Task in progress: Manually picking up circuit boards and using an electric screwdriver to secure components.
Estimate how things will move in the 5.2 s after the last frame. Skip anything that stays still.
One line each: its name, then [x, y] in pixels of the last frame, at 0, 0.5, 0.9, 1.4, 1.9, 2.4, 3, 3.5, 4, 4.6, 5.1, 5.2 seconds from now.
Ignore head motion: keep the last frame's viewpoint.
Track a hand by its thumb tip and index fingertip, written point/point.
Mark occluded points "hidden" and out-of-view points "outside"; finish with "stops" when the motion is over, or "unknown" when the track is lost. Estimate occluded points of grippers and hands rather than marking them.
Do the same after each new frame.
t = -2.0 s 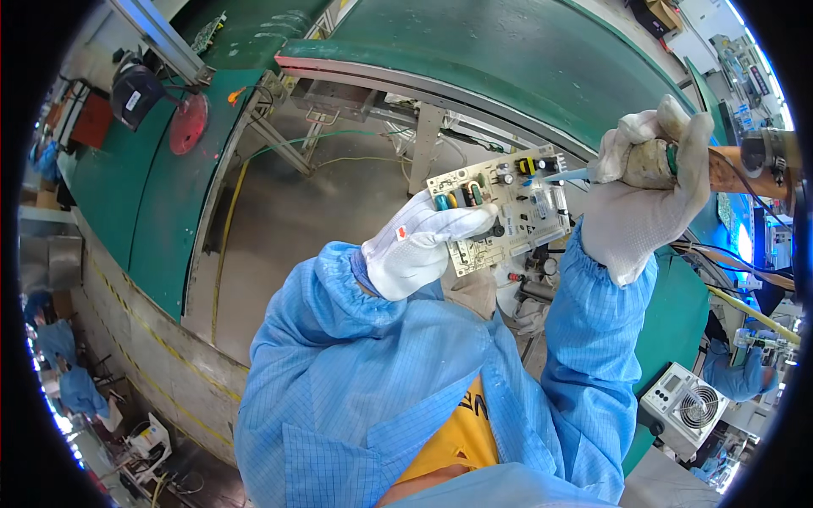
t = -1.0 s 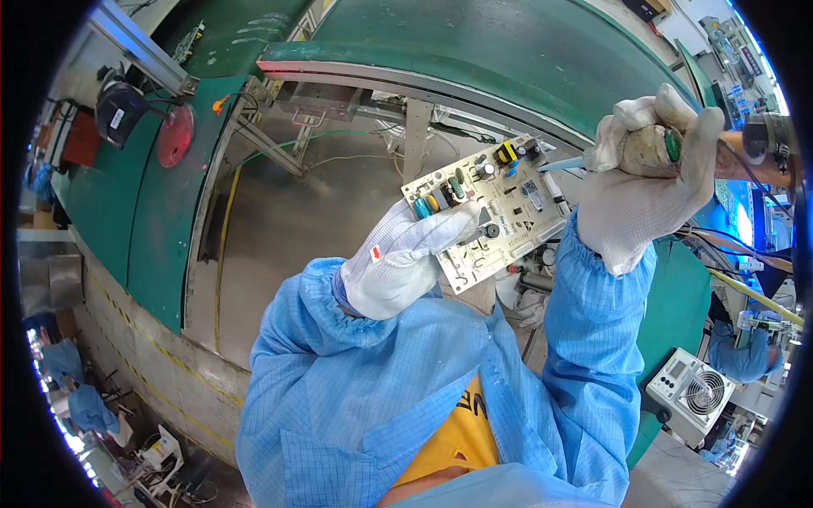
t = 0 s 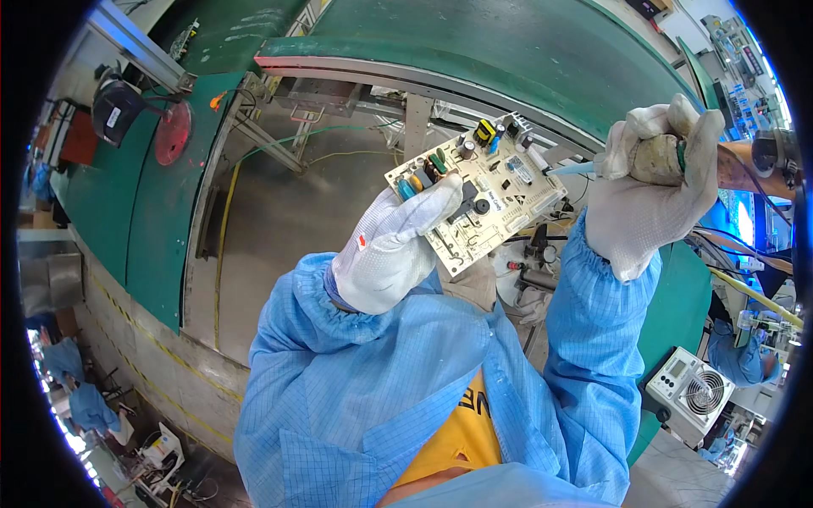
cream circuit board with green underside: [476, 194] [474, 193] [465, 184] [359, 78] [222, 16] [201, 37] stops
cream circuit board with green underside: hidden hidden hidden hidden [728, 175] [728, 175] hidden hidden hidden [576, 59] outside [425, 15]
orange dispenser tool with blue nozzle: [664, 160] [658, 157] [668, 157] [702, 202] [703, 275] stops
left hand: [448, 188]/[472, 168] [440, 187]/[464, 168] [440, 190]/[463, 165] [344, 94]/[360, 60] [223, 25]/[214, 16] [418, 5]/outside [509, 68]/[497, 44] [494, 59]/[468, 47] [496, 61]/[468, 50] [563, 52]/[578, 32] outside [438, 4]/outside
right hand: [722, 142]/[667, 88] [713, 138]/[662, 95] [745, 167]/[687, 107] [737, 173]/[701, 145] [662, 135]/[651, 150] [672, 147]/[677, 154] [699, 181]/[700, 177] [705, 150]/[704, 137] [693, 126]/[699, 130] [576, 70]/[582, 62] [685, 91]/[673, 77] [709, 139]/[682, 105]

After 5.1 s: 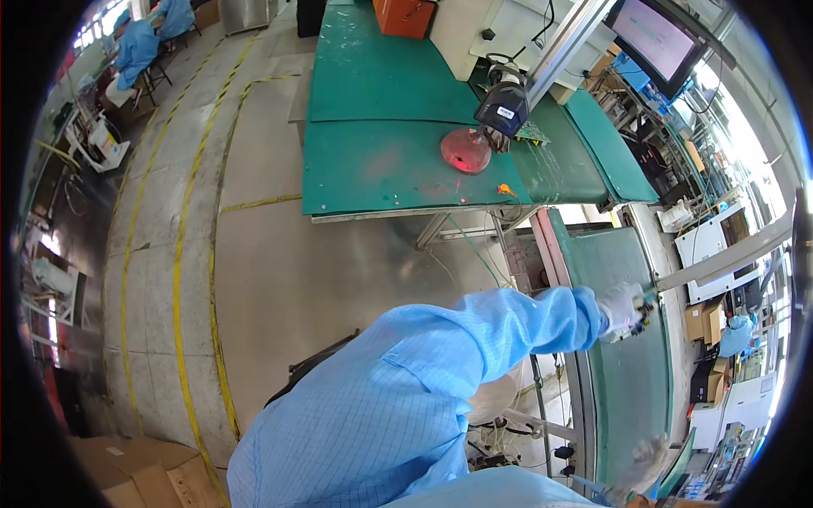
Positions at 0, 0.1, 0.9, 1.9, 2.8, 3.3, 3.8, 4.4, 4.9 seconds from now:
cream circuit board with green underside: [642, 311] [615, 308] [551, 267] [473, 175] [516, 230] [578, 363] [581, 406] [575, 423] [570, 420]
orange dispenser tool with blue nozzle: [619, 503] [619, 503] [633, 483] [633, 472] [639, 467] [650, 440] [651, 432] [650, 428] [653, 425]
left hand: [640, 313]/[638, 300] [619, 300]/[617, 291] [516, 253]/[526, 238] [448, 164]/[452, 155] [477, 206]/[489, 206] [558, 356]/[572, 351] [561, 407]/[574, 393] [561, 427]/[568, 413] [555, 424]/[562, 411]
right hand: [666, 446]/[667, 437] [655, 475]/[657, 452] [662, 482]/[667, 464] [666, 473]/[663, 450] [661, 465]/[663, 442] [675, 435]/[670, 412] [676, 433]/[673, 408] [674, 436]/[671, 410] [675, 446]/[667, 411]

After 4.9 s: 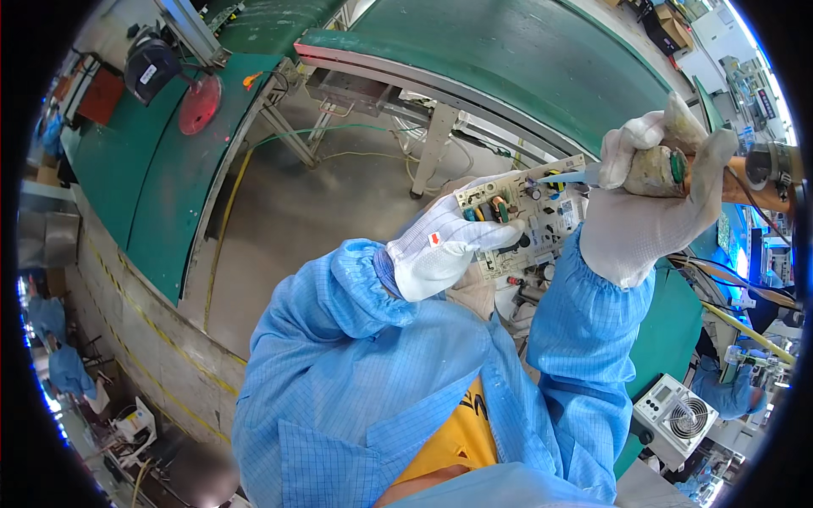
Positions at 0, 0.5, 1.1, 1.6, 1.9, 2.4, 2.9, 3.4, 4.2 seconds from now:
cream circuit board with green underside: [525, 216] [511, 218] [512, 222] [510, 219] [509, 222] [500, 207] [499, 206] [476, 176] [230, 35]
orange dispenser tool with blue nozzle: [659, 171] [658, 166] [662, 170] [663, 173] [662, 175] [671, 189] [671, 190] [675, 182] [686, 204]
left hand: [517, 229]/[523, 192] [487, 230]/[503, 212] [495, 224]/[512, 195] [488, 232]/[506, 197] [487, 230]/[503, 198] [476, 207]/[491, 193] [469, 203]/[486, 192] [442, 189]/[464, 179] [268, 17]/[263, 0]
right hand: [726, 164]/[662, 103] [715, 145]/[667, 100] [716, 150]/[670, 104] [714, 148]/[671, 114] [709, 142]/[672, 118] [729, 176]/[680, 127] [717, 165]/[676, 134] [736, 174]/[698, 142] [738, 206]/[708, 185]

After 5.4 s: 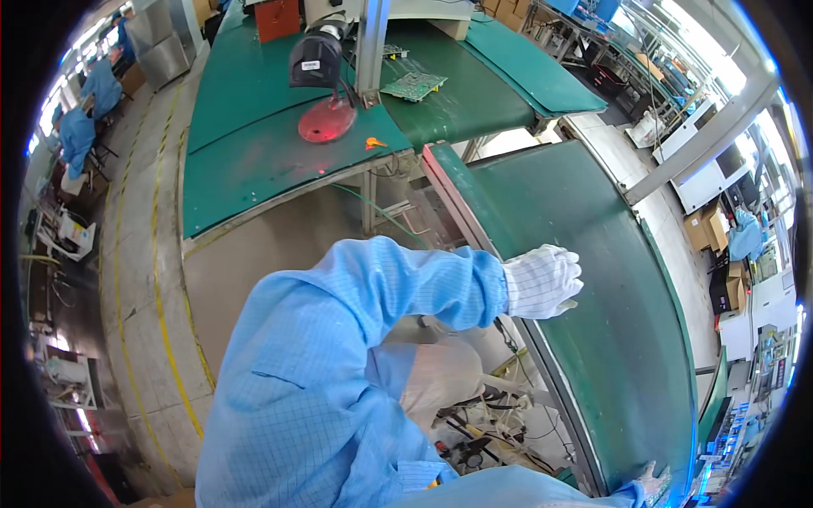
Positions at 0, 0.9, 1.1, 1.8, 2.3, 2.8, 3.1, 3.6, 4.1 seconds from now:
cream circuit board with green underside: [663, 483] [667, 473] [667, 466] [643, 371] [600, 288] [547, 251] [493, 251] [399, 224] [357, 180]
orange dispenser tool with blue nozzle: hidden hidden hidden outside outside outside outside [606, 491] [614, 482]
left hand: [571, 307]/[571, 285] [568, 305]/[563, 289] [568, 306]/[563, 290] [617, 364]/[660, 339] [611, 264]/[615, 249] [516, 221]/[533, 216] [455, 216]/[473, 211] [346, 217]/[364, 206] [308, 191]/[320, 169]
right hand: [654, 464]/[668, 466] [663, 473]/[670, 468] [665, 470]/[666, 468] [639, 379]/[644, 367] [665, 409]/[667, 401] outside/[658, 474] outside/[655, 495] outside/[660, 445] [654, 493]/[662, 436]

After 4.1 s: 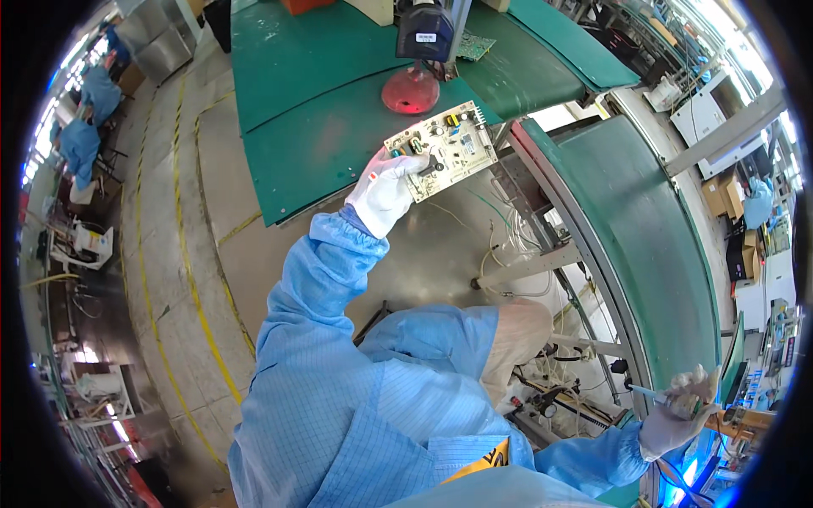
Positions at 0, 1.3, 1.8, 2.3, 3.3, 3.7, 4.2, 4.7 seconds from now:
cream circuit board with green underside: [441, 151] [405, 99] [567, 242] [624, 342] [613, 360] [612, 358] [605, 356] [605, 356]
orange dispenser tool with blue nozzle: [685, 404] [683, 408] [688, 391] [691, 374] [692, 365] stops
left hand: [420, 164]/[424, 141] [382, 104]/[388, 89] [532, 233]/[550, 213] [590, 327]/[609, 310] [584, 362]/[600, 339] [587, 360]/[600, 340] [575, 372]/[593, 349] [579, 353]/[591, 344]
right hand: [714, 409]/[714, 366] [710, 405]/[710, 373] [718, 382]/[724, 343] [722, 367]/[721, 325] [713, 358]/[706, 331] [716, 368]/[710, 331] [694, 355]/[715, 337] [688, 346]/[712, 333]

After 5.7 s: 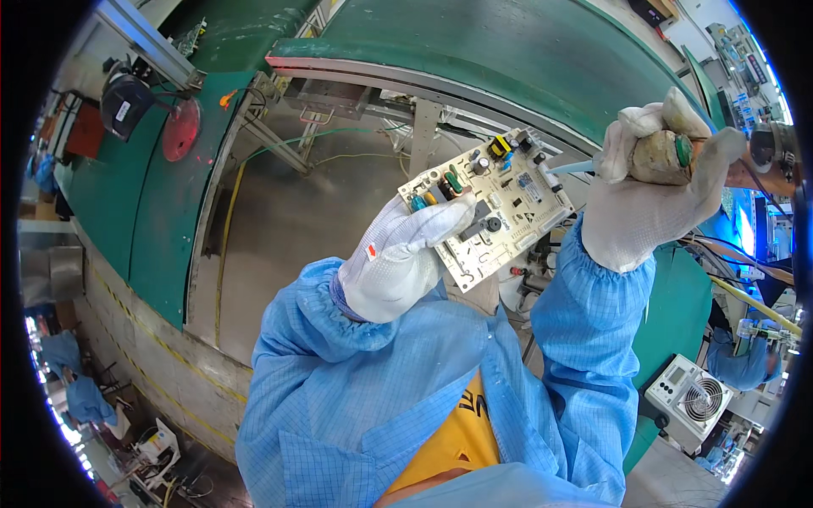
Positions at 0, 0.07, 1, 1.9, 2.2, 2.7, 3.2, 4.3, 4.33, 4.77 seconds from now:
cream circuit board with green underside: [485, 210] [484, 205] [481, 202] [240, 7] [212, 36] stops
cream circuit board with green underside: [726, 201] [726, 201] [726, 201] [726, 201] [726, 201] [726, 201] [724, 188] [702, 156] [703, 158] [603, 76]
orange dispenser tool with blue nozzle: [663, 157] [667, 164] [664, 176] [730, 276] [730, 276] [730, 276] [730, 276] hidden hidden hidden
left hand: [456, 209]/[480, 187] [451, 204]/[474, 185] [440, 199]/[464, 185] [239, 26]/[225, 8] [238, 21]/outside [528, 79]/[537, 43] [535, 82]/[530, 49] [537, 82]/[525, 57] [541, 81]/[526, 57] [570, 102]/[577, 35]
right hand: [728, 157]/[667, 99] [724, 157]/[671, 99] [703, 160]/[696, 121] [732, 205]/[700, 170] [706, 188]/[688, 177] [659, 138]/[664, 145] [706, 182]/[723, 197] [709, 159]/[708, 157] [709, 158]/[706, 155] [626, 86]/[624, 81]

